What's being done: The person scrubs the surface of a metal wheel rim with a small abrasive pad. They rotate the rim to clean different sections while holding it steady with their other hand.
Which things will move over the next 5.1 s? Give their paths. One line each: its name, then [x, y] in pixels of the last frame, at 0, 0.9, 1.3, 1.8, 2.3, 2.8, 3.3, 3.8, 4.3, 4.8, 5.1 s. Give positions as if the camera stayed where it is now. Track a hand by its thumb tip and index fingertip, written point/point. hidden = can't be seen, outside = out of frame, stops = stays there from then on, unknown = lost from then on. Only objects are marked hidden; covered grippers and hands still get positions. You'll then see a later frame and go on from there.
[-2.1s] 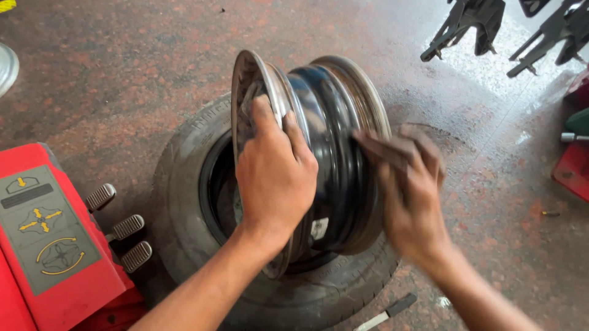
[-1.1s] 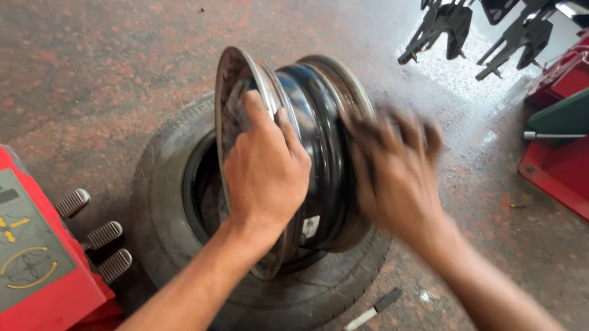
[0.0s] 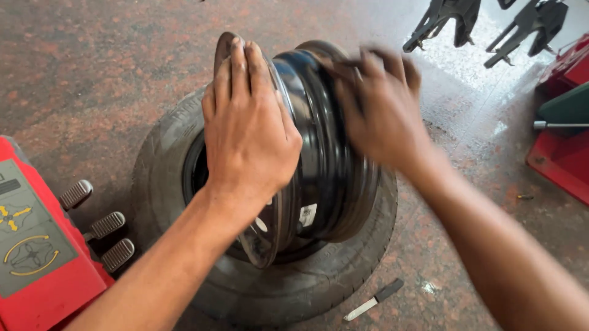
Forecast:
black steel wheel rim: [298, 149] [295, 148] [293, 147] [295, 150] [295, 161] [292, 156] [293, 153] [292, 152] stops
brown abrasive pad: [341, 70] [360, 147] [356, 125] [345, 85] [353, 143] [361, 59] [348, 129] [352, 143] [340, 93] [352, 138] [345, 105]
left hand: [276, 95]/[246, 46] [274, 97]/[243, 45] [273, 95]/[241, 42] [275, 101]/[242, 48] [279, 143]/[238, 96] [254, 94]/[235, 99] [260, 84]/[240, 94] [259, 84]/[241, 91] [263, 83]/[245, 92] [260, 89]/[240, 93] [261, 89]/[240, 92]
right hand: [349, 104]/[341, 84] [360, 142]/[343, 118] [355, 120]/[338, 100] [355, 117]/[342, 95] [360, 161]/[348, 132] [368, 86]/[357, 54] [341, 138]/[345, 111] [345, 152]/[346, 118] [349, 111]/[336, 97] [352, 128]/[338, 107] [346, 108]/[334, 92]

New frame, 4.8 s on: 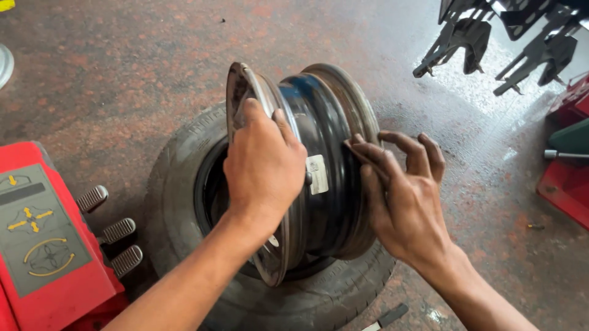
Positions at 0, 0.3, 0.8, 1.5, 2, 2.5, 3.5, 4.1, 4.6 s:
brown abrasive pad: [365, 161] [359, 129] [356, 140] [359, 170] [342, 130] [344, 106] [344, 93] [377, 158] [377, 194]
right hand: [366, 152]/[352, 131] [360, 133]/[348, 116] [357, 146]/[347, 123] [358, 159]/[346, 135] [341, 149]/[339, 120] [353, 140]/[346, 108] [345, 109]/[339, 91] [362, 163]/[359, 146] [367, 189]/[360, 162]

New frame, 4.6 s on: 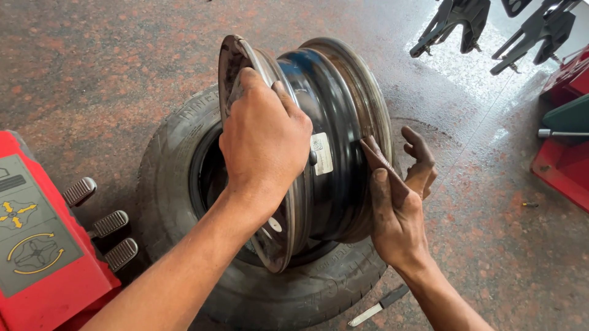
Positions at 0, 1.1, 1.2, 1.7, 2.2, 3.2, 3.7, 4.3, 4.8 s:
black steel wheel rim: [305, 150] [306, 150] [306, 155] [304, 153] [299, 155] [304, 160] [304, 161] [317, 153] [305, 151]
brown abrasive pad: [387, 173] [393, 150] [376, 101] [387, 130] [385, 144] [375, 146] [373, 135] [409, 186] [381, 147]
left hand: [282, 85]/[256, 82] [277, 88]/[256, 92] [275, 88]/[257, 93] [279, 88]/[260, 94] [279, 93]/[258, 95] [281, 95]/[258, 96] [280, 95]/[257, 99] [300, 162]/[254, 105] [287, 98]/[261, 59]
right hand: [377, 167]/[367, 141] [377, 95]/[386, 62] [375, 93]/[389, 60] [373, 112]/[360, 96] [369, 130]/[355, 109] [366, 153]/[357, 125] [362, 149]/[354, 120] [403, 210]/[412, 162] [372, 139]/[377, 141]

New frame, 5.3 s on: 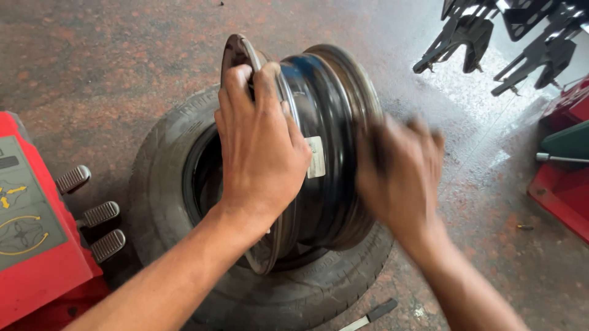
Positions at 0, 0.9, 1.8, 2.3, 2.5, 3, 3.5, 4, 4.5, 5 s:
black steel wheel rim: [303, 154] [293, 159] [296, 157] [297, 152] [299, 136] [313, 155] [309, 155] [307, 158] [303, 160] [301, 152]
brown abrasive pad: [375, 143] [351, 132] [330, 69] [343, 246] [404, 224] [360, 171] [327, 55] [344, 85] [355, 150] [347, 120]
left hand: [286, 113]/[270, 66] [285, 117]/[274, 67] [281, 117]/[266, 60] [278, 105]/[251, 55] [284, 141]/[251, 102] [289, 218]/[268, 206] [284, 91]/[265, 115] [282, 96]/[239, 67] [280, 89]/[241, 41] [282, 90]/[246, 37]
right hand: [362, 128]/[364, 124] [344, 137]/[352, 114] [323, 69]/[331, 71] [343, 252]/[347, 230] [386, 234]/[385, 209] [360, 177]/[364, 148] [333, 73]/[326, 49] [362, 121]/[350, 91] [367, 157]/[355, 130] [340, 142]/[350, 96]

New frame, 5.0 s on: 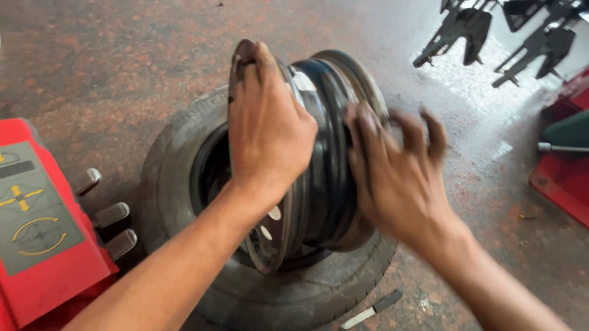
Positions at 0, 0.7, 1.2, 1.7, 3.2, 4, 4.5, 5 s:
black steel wheel rim: [309, 156] [301, 159] [303, 162] [308, 157] [324, 170] [308, 157] [307, 160] [309, 163]
brown abrasive pad: [354, 124] [347, 98] [345, 89] [337, 66] [376, 165] [345, 84] [360, 128] [361, 135]
left hand: [289, 95]/[252, 44] [287, 104]/[253, 48] [287, 104]/[256, 49] [290, 105]/[260, 48] [362, 199]/[372, 162] [414, 131]/[349, 105] [434, 151]/[355, 116] [410, 148]/[364, 125]
right hand: [349, 146]/[357, 100] [353, 117]/[348, 96] [354, 109]/[346, 92] [349, 85]/[340, 77] [372, 222]/[382, 167] [354, 45]/[341, 51] [361, 23]/[339, 48] [332, 25]/[333, 38]

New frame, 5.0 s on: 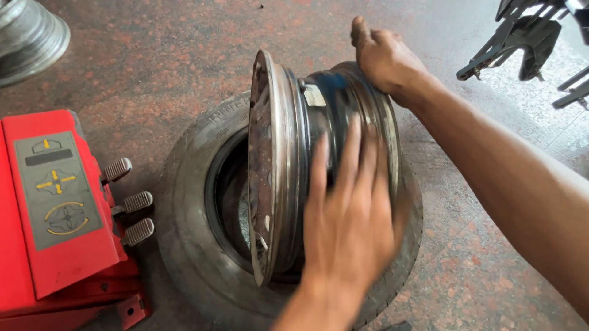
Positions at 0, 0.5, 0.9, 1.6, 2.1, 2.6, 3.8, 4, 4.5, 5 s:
black steel wheel rim: [323, 165] [320, 163] [320, 155] [322, 165] [319, 156] [320, 156] [324, 150] [321, 154] [311, 172] [307, 163]
brown abrasive pad: [368, 145] [355, 95] [358, 96] [362, 111] [359, 114] [360, 202] [362, 211] [368, 115] [393, 192] [396, 195]
left hand: [418, 166]/[375, 134] [371, 142]/[362, 121] [400, 148]/[373, 128] [404, 145]/[371, 121] [396, 173]/[370, 136] [420, 230]/[377, 170] [418, 249]/[379, 189] [387, 153]/[372, 119] [387, 218]/[366, 196] [317, 85]/[298, 45]
right hand: [359, 23]/[363, 36] [350, 25]/[348, 47] [361, 15]/[349, 37] [356, 27]/[354, 41] [350, 27]/[348, 34] [357, 21]/[349, 42] [367, 22]/[351, 37] [365, 30]/[358, 39] [423, 193]/[414, 169] [383, 181]/[402, 198]

